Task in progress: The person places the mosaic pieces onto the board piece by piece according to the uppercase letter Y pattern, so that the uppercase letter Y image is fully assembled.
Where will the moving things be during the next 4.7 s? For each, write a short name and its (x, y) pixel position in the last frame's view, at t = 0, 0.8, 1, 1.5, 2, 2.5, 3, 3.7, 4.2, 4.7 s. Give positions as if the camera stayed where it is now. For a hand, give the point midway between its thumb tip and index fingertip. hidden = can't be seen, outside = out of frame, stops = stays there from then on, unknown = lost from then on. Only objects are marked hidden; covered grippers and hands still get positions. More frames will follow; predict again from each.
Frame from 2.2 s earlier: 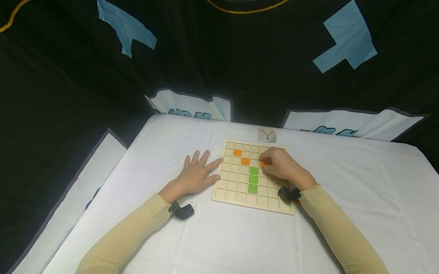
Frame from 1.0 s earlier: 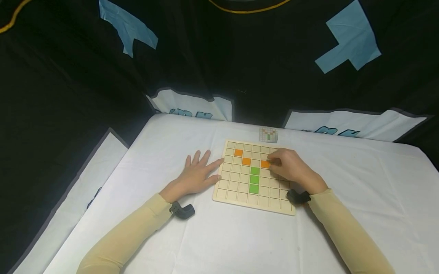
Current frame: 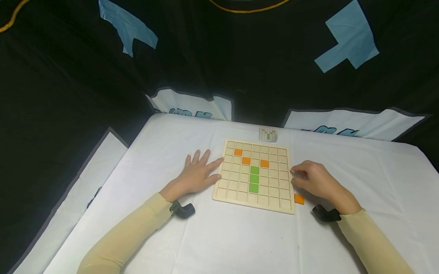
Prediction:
orange square mosaic tile: (299, 199) (299, 199) (299, 199) (299, 198) (299, 197) (299, 196) (299, 196) (299, 195) (299, 193) (300, 187)
right hand: (286, 174) (293, 189) (291, 190) (291, 194) (290, 195) (289, 196) (289, 195) (289, 194) (290, 192) (290, 185)

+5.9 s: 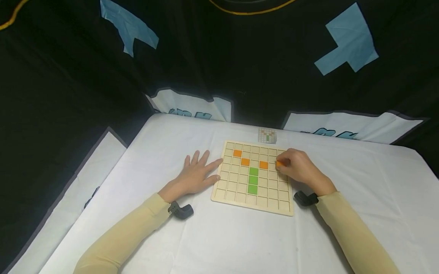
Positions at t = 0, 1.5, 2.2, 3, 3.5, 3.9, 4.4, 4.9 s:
orange square mosaic tile: (280, 164) (272, 159) stops
right hand: (271, 164) (266, 159) (267, 159) (269, 161) (282, 166) (290, 171) (291, 177) (291, 180)

